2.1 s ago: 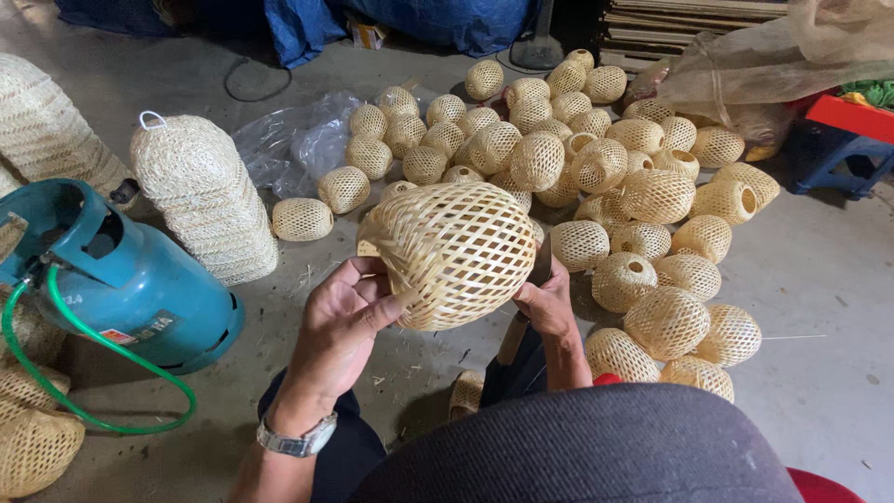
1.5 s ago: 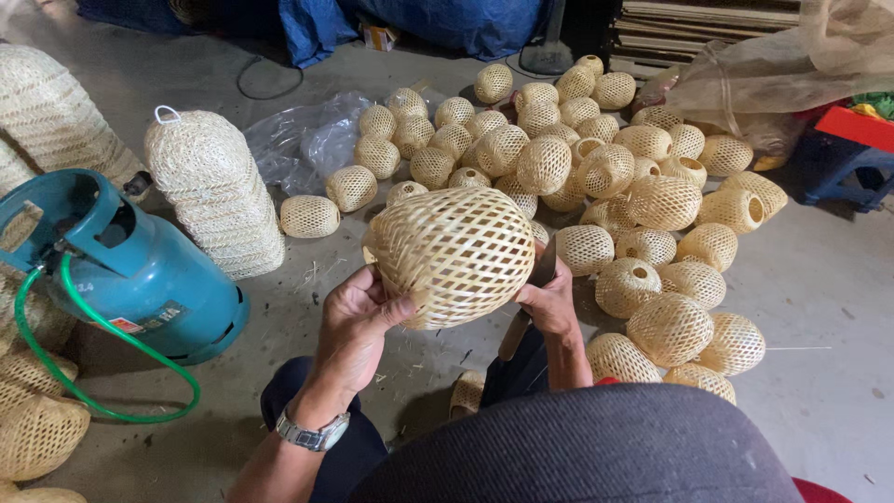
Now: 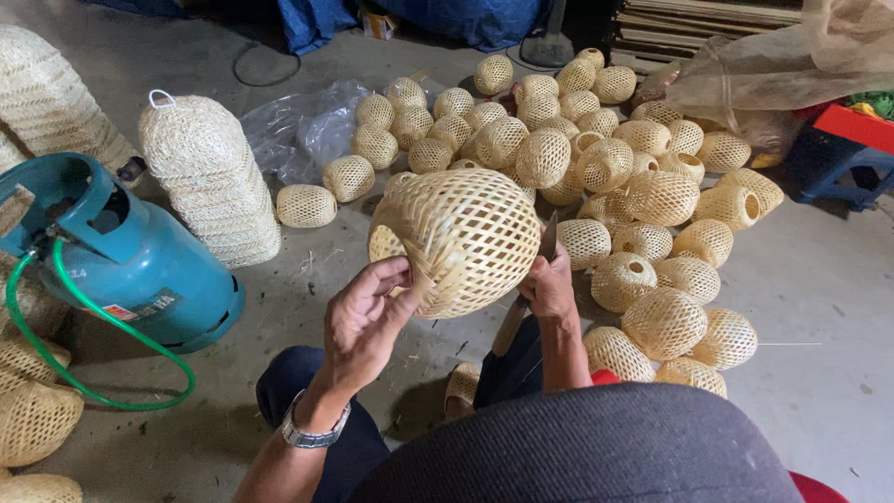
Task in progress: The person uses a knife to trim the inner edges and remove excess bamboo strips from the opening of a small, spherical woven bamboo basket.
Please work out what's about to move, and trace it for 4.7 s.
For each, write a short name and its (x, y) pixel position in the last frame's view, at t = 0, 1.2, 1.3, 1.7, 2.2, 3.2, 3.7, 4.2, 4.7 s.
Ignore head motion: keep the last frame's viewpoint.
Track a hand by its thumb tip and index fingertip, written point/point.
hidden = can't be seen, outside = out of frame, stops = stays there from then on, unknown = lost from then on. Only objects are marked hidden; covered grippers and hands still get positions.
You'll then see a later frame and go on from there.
woven bamboo basket: (455, 242) (445, 236) (445, 236) (416, 238) (419, 243) (409, 226) (409, 227) (404, 221) (393, 218)
wooden-handled knife: (528, 286) (514, 284) (514, 283) hidden hidden hidden (470, 326) (502, 327) (494, 308)
left hand: (413, 295)/(415, 265) (421, 290)/(418, 264) (422, 291)/(416, 264) (411, 277)/(404, 248) (419, 289)/(416, 257) (394, 281)/(377, 243) (398, 293)/(378, 250) (390, 290)/(362, 240) (395, 296)/(367, 246)
right hand: (537, 254)/(520, 225) (524, 257)/(511, 245) (523, 257)/(508, 244) (499, 269)/(507, 229) (449, 315)/(445, 274) (463, 328)/(462, 256) (417, 345)/(422, 278) (455, 311)/(459, 252) (425, 307)/(424, 248)

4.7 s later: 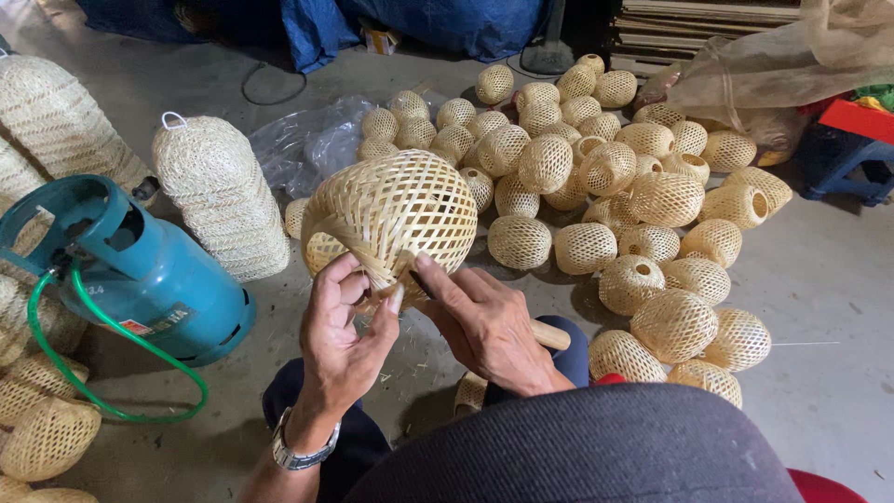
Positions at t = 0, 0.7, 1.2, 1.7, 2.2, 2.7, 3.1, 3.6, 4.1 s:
woven bamboo basket: (391, 226) (393, 235) (368, 226) (405, 229) (400, 227) (379, 223) (365, 208) (363, 209) (385, 216)
wooden-handled knife: (492, 310) (485, 317) (488, 295) (490, 277) (483, 273) (498, 263) (471, 291) (512, 295) (537, 298)
left hand: (395, 302)/(367, 255) (379, 300)/(354, 250) (383, 301)/(354, 254) (366, 293)/(367, 264) (374, 269)/(362, 248) (362, 280)/(359, 264) (370, 284)/(369, 269) (389, 285)/(381, 271) (329, 271)/(336, 255)
right hand: (425, 312)/(421, 254) (448, 295)/(448, 247) (449, 304)/(443, 263) (473, 248)/(472, 207) (460, 252)/(468, 201) (500, 211)/(489, 183) (428, 280)/(435, 220) (443, 262)/(440, 225) (558, 235)/(562, 219)

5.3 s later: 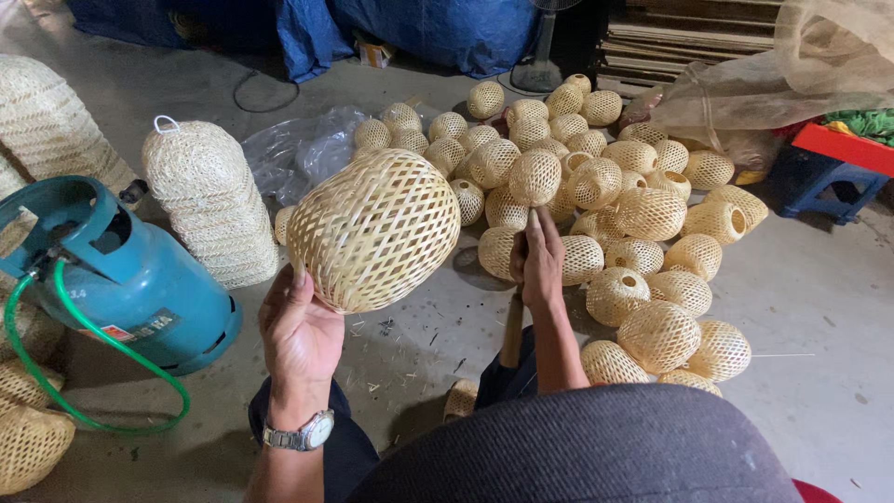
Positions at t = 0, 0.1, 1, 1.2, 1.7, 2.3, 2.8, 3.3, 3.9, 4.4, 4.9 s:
woven bamboo basket: (373, 229) (377, 229) (364, 222) (365, 225) (339, 218) (343, 220) (337, 218) (353, 242) (334, 213) (337, 213) (354, 224)
wooden-handled knife: (520, 293) (517, 302) (494, 296) (492, 296) (453, 333) (493, 284) (492, 277) (490, 273) (449, 355) (470, 291) (478, 282)
left hand: (301, 276)/(311, 250) (302, 279)/(314, 255) (345, 293)/(337, 273) (343, 295)/(337, 272) (361, 276)/(360, 272) (307, 280)/(305, 254) (318, 285)/(316, 263) (298, 278)/(303, 262) (314, 267)/(311, 245) (299, 279)/(298, 249) (303, 278)/(307, 259)
right hand: (524, 224)/(530, 204) (525, 227)/(510, 232) (442, 275)/(456, 212) (441, 276)/(437, 226) (411, 345)/(395, 314) (432, 273)/(444, 212) (420, 271)/(427, 199) (427, 267)/(394, 242) (381, 401)/(349, 385) (404, 286)/(414, 215) (410, 282)/(390, 243)

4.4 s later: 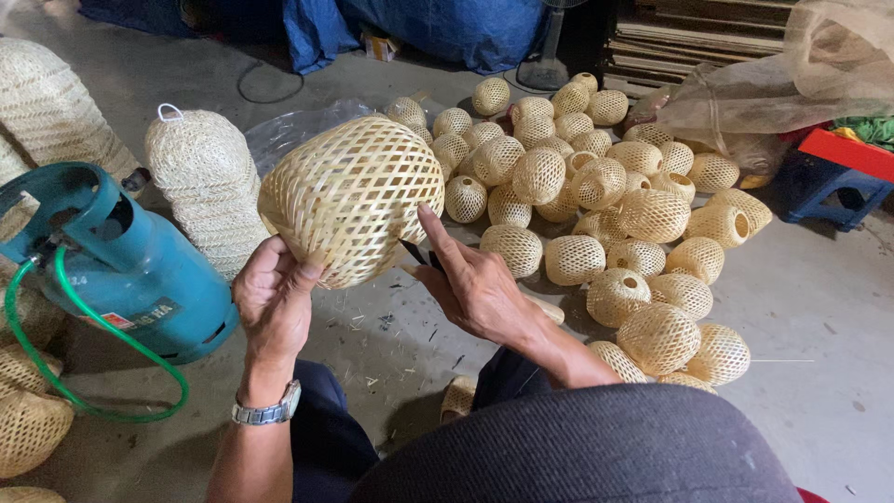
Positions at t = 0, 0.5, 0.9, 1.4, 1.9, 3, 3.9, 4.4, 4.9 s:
woven bamboo basket: (352, 201) (368, 213) (347, 211) (348, 210) (349, 224) (360, 222) (364, 219) (378, 213) (386, 223)
wooden-handled knife: (482, 282) (489, 275) (484, 277) (494, 274) (513, 262) (485, 270) (508, 253) (472, 272) (474, 264)
left hand: (313, 265)/(313, 236) (317, 265)/(321, 246) (300, 265)/(297, 233) (316, 271)/(315, 248) (272, 249)/(286, 230) (284, 272)/(293, 246) (301, 273)/(307, 246) (354, 280)/(359, 249) (344, 255)/(357, 230)
right hand: (416, 276)/(430, 205) (421, 273)/(404, 232) (427, 272)/(422, 223) (427, 263)/(427, 205) (462, 237)/(454, 202) (433, 252)/(440, 227) (468, 230)/(478, 205) (458, 232)/(445, 222) (467, 227)/(449, 213)

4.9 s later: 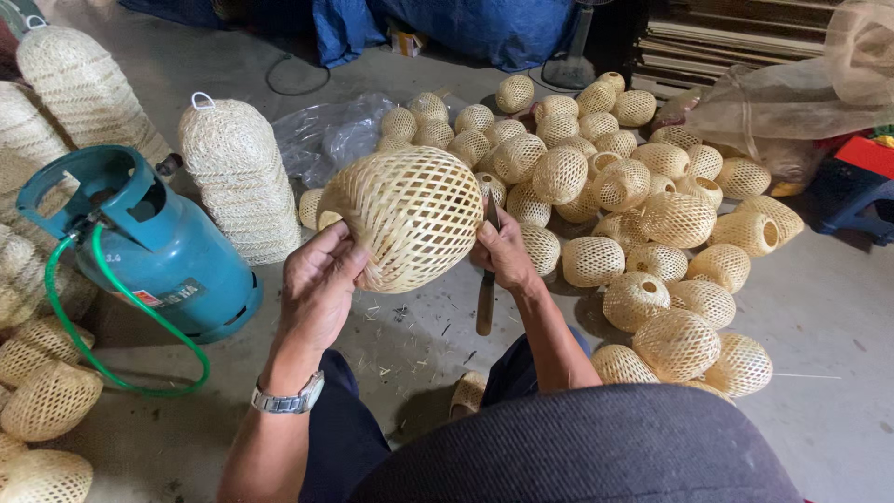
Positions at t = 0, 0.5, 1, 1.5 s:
woven bamboo basket: (402, 218) (410, 218) (416, 233) (426, 245)
wooden-handled knife: (489, 263) (496, 264) (505, 256) (525, 269)
left hand: (360, 249)/(373, 224) (380, 260)/(383, 218) (377, 278)/(392, 244) (355, 250)/(371, 235)
right hand: (484, 225)/(466, 211) (492, 225)/(473, 212) (498, 203)/(477, 213) (490, 200)/(482, 215)

